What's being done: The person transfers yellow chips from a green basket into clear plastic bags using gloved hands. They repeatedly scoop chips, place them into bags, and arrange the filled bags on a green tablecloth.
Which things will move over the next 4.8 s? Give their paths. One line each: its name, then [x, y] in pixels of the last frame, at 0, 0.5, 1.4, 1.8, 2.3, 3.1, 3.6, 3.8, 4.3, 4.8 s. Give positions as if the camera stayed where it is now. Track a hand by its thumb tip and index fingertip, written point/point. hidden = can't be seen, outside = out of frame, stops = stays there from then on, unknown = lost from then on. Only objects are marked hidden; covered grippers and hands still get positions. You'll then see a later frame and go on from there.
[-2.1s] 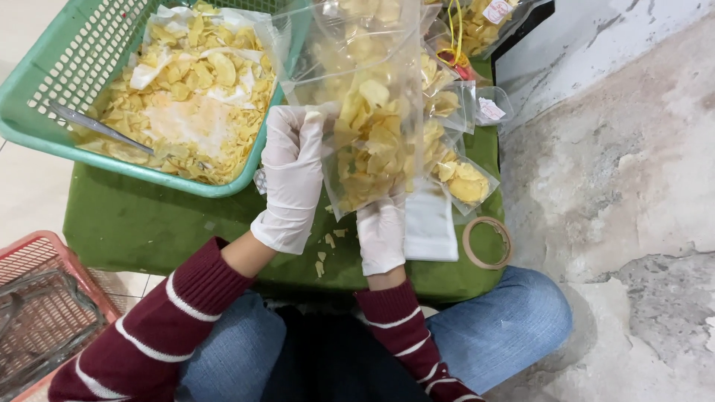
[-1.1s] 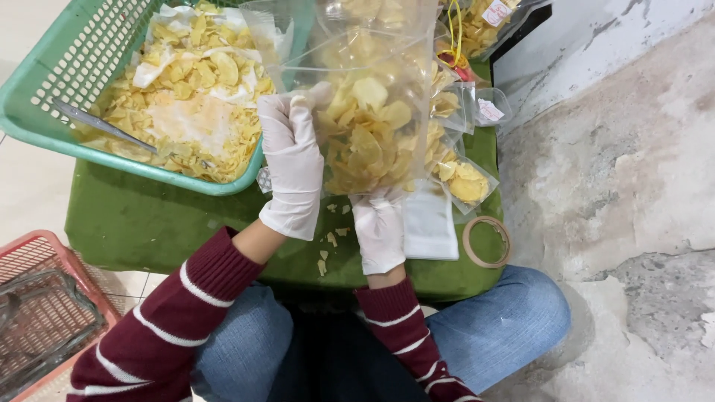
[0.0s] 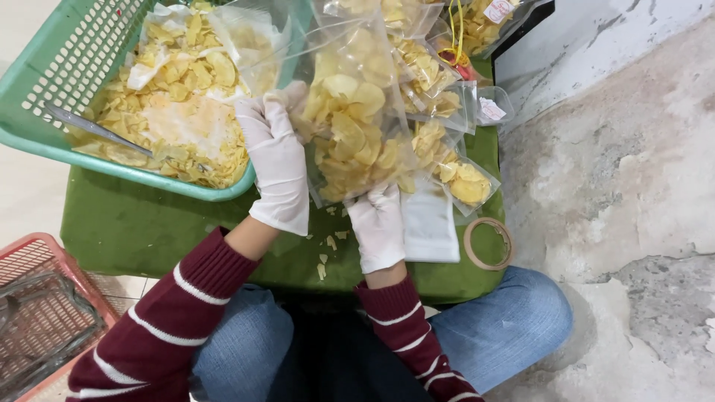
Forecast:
large clear zip bag of yellow chips: [346, 103] [336, 101] [345, 108] [345, 105] [355, 105] [363, 104] [363, 100] [367, 95] [361, 98] [357, 102]
left hand: [271, 99]/[283, 104] [251, 97]/[254, 99] [262, 90]/[280, 100] [264, 91]/[277, 99] [285, 96]/[299, 101] [298, 103]/[313, 105] [288, 101]/[306, 104] [293, 100]/[309, 102] [272, 100]/[287, 104] [274, 98]/[289, 102]
right hand: [371, 173]/[381, 160] [373, 179]/[392, 155] [389, 179]/[397, 162] [390, 176]/[390, 161] [411, 164]/[398, 155] [395, 178]/[394, 163] [390, 180]/[395, 164] [395, 178]/[396, 157] [370, 197]/[415, 157] [370, 182]/[407, 151]

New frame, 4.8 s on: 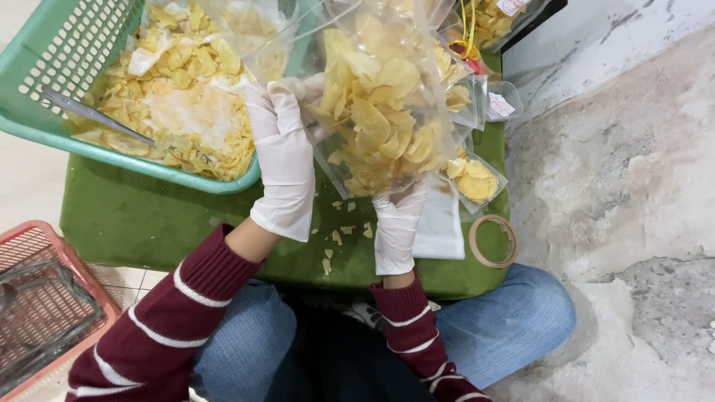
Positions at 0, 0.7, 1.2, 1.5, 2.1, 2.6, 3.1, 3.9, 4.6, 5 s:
large clear zip bag of yellow chips: [369, 95] [370, 94] [356, 76] [358, 93] [358, 98] [345, 99] [343, 103] [346, 97] stops
white paper liner sheet: [203, 37] [203, 37] [203, 37] [203, 37] [203, 37] [203, 37] [203, 37] outside outside outside
left hand: [283, 89]/[298, 93] [280, 90]/[297, 94] [291, 80]/[305, 80] [310, 88]/[317, 96] [307, 83]/[306, 80] outside [158, 48]/[164, 35] outside outside outside
right hand: [378, 178]/[417, 146] [383, 179]/[408, 150] [411, 168]/[499, 140] [442, 103]/[480, 55] [408, 94]/[419, 97] [406, 89]/[418, 92] [412, 101]/[412, 107] [407, 112]/[406, 110] stops

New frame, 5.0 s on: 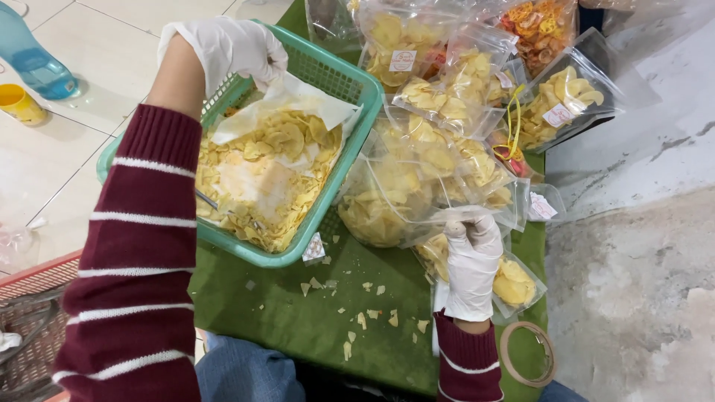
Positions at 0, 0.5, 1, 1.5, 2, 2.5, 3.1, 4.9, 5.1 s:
white paper liner sheet: [290, 106] [295, 101] [310, 114] stops
handful of yellow chips: hidden hidden [292, 134] [284, 112] [354, 44] [444, 165] [437, 164] hidden hidden
small handful of yellow chips: hidden hidden hidden hidden hidden hidden hidden [295, 91] [279, 81]
left hand: [264, 76]/[278, 75] [256, 75]/[259, 57] [289, 156]/[299, 111] [292, 102]/[283, 98] [385, 45]/[377, 41] [463, 160]/[459, 161] [397, 173]/[409, 168] [299, 96]/[305, 95] [278, 85]/[276, 93]
right hand: [452, 218]/[450, 218] [451, 221]/[450, 221] [447, 221]/[452, 222] [449, 221]/[453, 221] [449, 220]/[446, 216] [450, 218]/[454, 200] [447, 218]/[449, 218] stops

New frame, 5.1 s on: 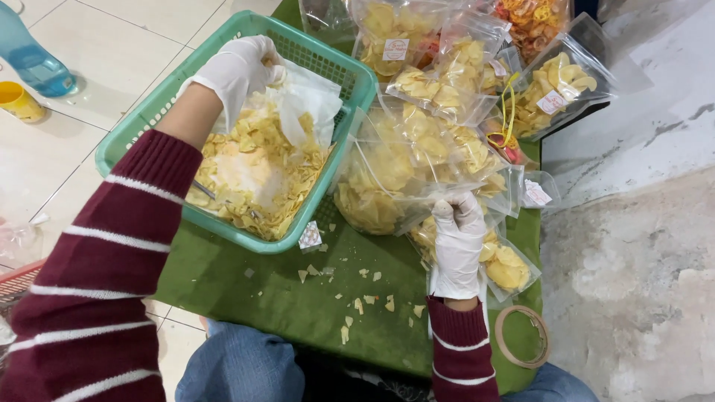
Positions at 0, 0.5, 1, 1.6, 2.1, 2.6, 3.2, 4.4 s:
small handful of yellow chips: [274, 70] [323, 17] [434, 147] hidden hidden hidden hidden hidden
left hand: [273, 74]/[270, 82] [326, 29]/[335, 22] [433, 159]/[416, 138] [317, 120]/[313, 111] [361, 97]/[351, 93] [292, 98]/[293, 88] [271, 95]/[282, 83] [285, 99]/[283, 93]

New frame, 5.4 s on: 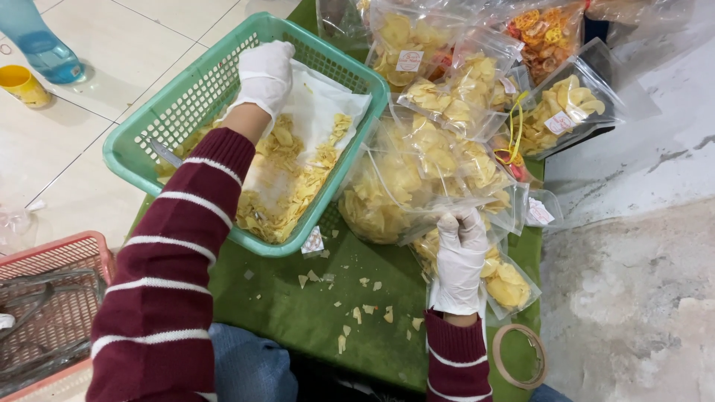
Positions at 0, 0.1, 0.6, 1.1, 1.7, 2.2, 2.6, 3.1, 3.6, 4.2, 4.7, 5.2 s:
pinch of yellow chips: hidden hidden [279, 88] [307, 25] [408, 47] hidden hidden hidden hidden hidden hidden hidden
handful of yellow chips: hidden hidden hidden hidden hidden hidden [287, 138] [287, 131] [256, 100] [461, 99] [451, 147] hidden
left hand: [278, 61]/[284, 65] [266, 67]/[270, 67] [280, 94]/[278, 93] [316, 19]/[317, 17] [434, 53]/[433, 60] [301, 110]/[307, 95] [278, 159]/[300, 126] [278, 132]/[288, 118] [268, 97]/[266, 85] [454, 112]/[475, 108] [431, 142]/[443, 149] [353, 97]/[369, 94]

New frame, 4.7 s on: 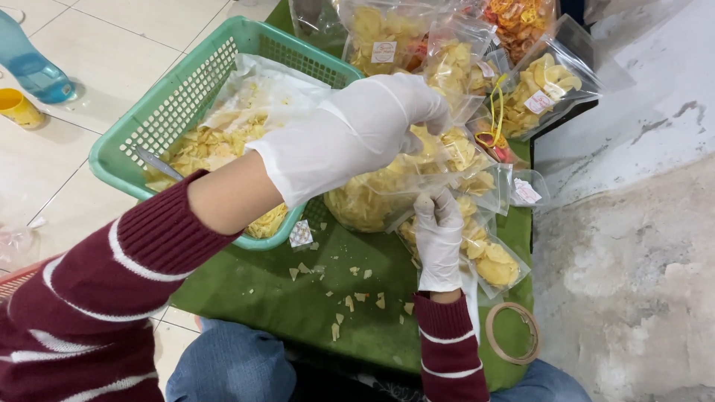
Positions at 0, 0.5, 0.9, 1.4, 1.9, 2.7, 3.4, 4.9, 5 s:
metal spoon: [163, 168] [163, 168] [163, 168] [140, 201] [150, 191] [176, 184] [195, 208] [141, 147] [155, 136]
left hand: [401, 133]/[415, 138] [317, 94]/[333, 90] [207, 152]/[204, 142] [146, 151]/[148, 138] [190, 157]/[182, 149] [205, 138]/[189, 157] [201, 161]/[198, 168] [136, 107]/[137, 120] [145, 102]/[156, 105]

